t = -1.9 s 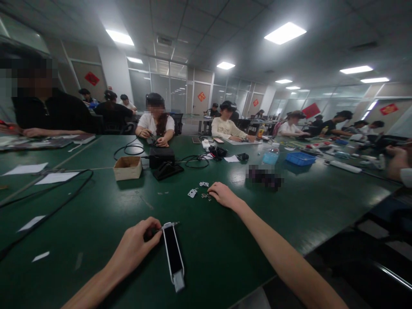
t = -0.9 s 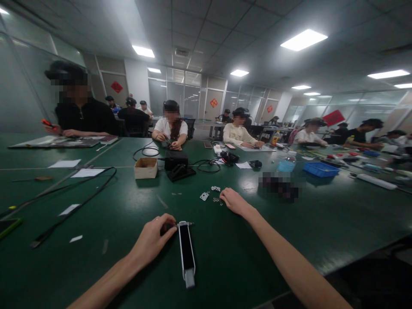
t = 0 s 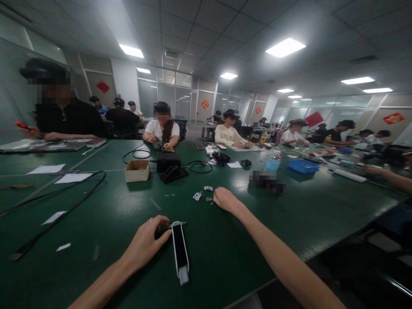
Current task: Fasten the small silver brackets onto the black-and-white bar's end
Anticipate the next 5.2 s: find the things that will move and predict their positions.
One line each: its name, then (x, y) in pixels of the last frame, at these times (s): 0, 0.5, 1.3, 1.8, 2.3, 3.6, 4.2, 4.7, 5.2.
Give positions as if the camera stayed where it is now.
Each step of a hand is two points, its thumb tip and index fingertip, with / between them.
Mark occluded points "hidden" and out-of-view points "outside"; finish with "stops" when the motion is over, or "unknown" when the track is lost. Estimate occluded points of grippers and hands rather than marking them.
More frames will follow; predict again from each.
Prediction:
small silver fastener: (214, 200) (198, 206) (186, 222) (184, 224) (184, 223) (182, 224) (182, 224) hidden hidden
right hand: (214, 196)/(215, 198) (199, 205)/(199, 208) (190, 223)/(186, 221) (189, 223)/(186, 223) (189, 223)/(185, 225) (186, 228)/(182, 224) (185, 230)/(182, 224) (214, 201)/(214, 202) (214, 201)/(215, 202)

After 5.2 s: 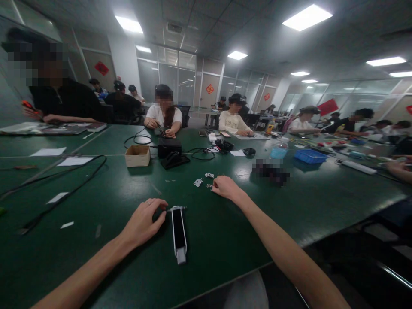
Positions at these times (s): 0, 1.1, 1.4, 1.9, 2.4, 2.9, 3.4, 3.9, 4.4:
small silver fastener: hidden hidden (214, 187) (178, 209) (177, 211) (165, 206) (165, 205) (163, 210) (167, 210)
left hand: (165, 212)/(167, 208) (166, 213)/(168, 208) (166, 213)/(168, 208) (172, 215)/(175, 210) (173, 214)/(177, 212) (163, 210)/(164, 206) (163, 211)/(163, 206) (163, 213)/(164, 212) (166, 212)/(167, 212)
right hand: (214, 187)/(215, 189) (215, 187)/(215, 188) (216, 188)/(217, 189) (181, 212)/(181, 212) (178, 215)/(176, 214) (228, 170)/(234, 164) (244, 171)/(257, 171) (196, 198)/(196, 198) (191, 211)/(190, 211)

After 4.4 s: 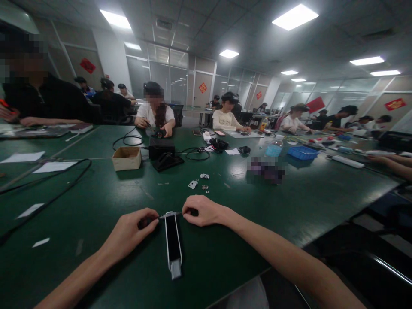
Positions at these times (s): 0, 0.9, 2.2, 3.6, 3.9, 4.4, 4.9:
right hand: (186, 217)/(184, 217) (181, 216)/(180, 214) (206, 187)/(204, 188) (207, 184)/(204, 184) (207, 185)/(205, 186) (210, 185)/(209, 187) (208, 182)/(206, 180)

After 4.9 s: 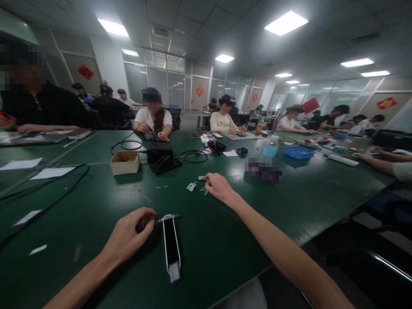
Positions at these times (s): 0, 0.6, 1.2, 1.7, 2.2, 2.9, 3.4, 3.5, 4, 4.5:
small silver fastener: (205, 185) (167, 218) (157, 221) (157, 220) (159, 220) (159, 220) hidden hidden hidden hidden
left hand: (155, 219)/(156, 216) (161, 222)/(165, 220) (156, 227)/(158, 223) (154, 226)/(157, 223) (158, 225)/(160, 225) stops
right hand: (207, 184)/(204, 182) (168, 220)/(170, 218) (184, 207)/(179, 208) (180, 214)/(177, 216) (179, 216)/(177, 215) (176, 223)/(174, 214) (176, 222)/(173, 218) stops

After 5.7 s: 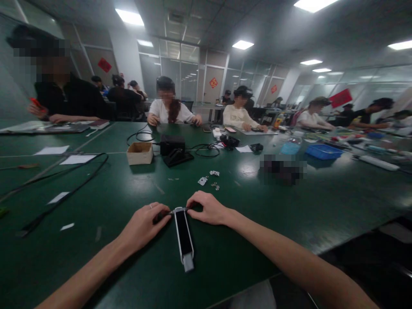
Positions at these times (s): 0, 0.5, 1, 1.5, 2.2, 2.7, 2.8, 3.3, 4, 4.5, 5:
right hand: (190, 213)/(189, 210) (189, 212)/(188, 207) (189, 213)/(187, 206) (187, 212)/(186, 208) (185, 212)/(184, 208) (208, 184)/(206, 182) (219, 177)/(216, 175) (217, 183)/(214, 184) stops

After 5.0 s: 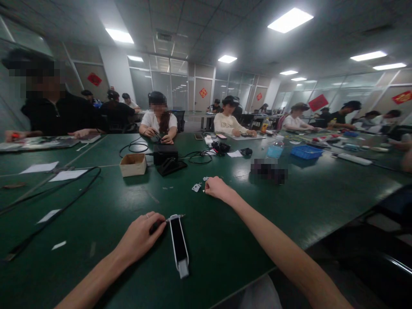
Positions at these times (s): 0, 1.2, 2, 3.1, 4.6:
small silver fastener: (205, 191) (169, 218) (168, 219) (164, 225) (165, 226)
right hand: (207, 191)/(207, 192) (171, 217)/(171, 218) (170, 220)/(171, 220) (184, 219)/(182, 221) (183, 221)/(183, 221)

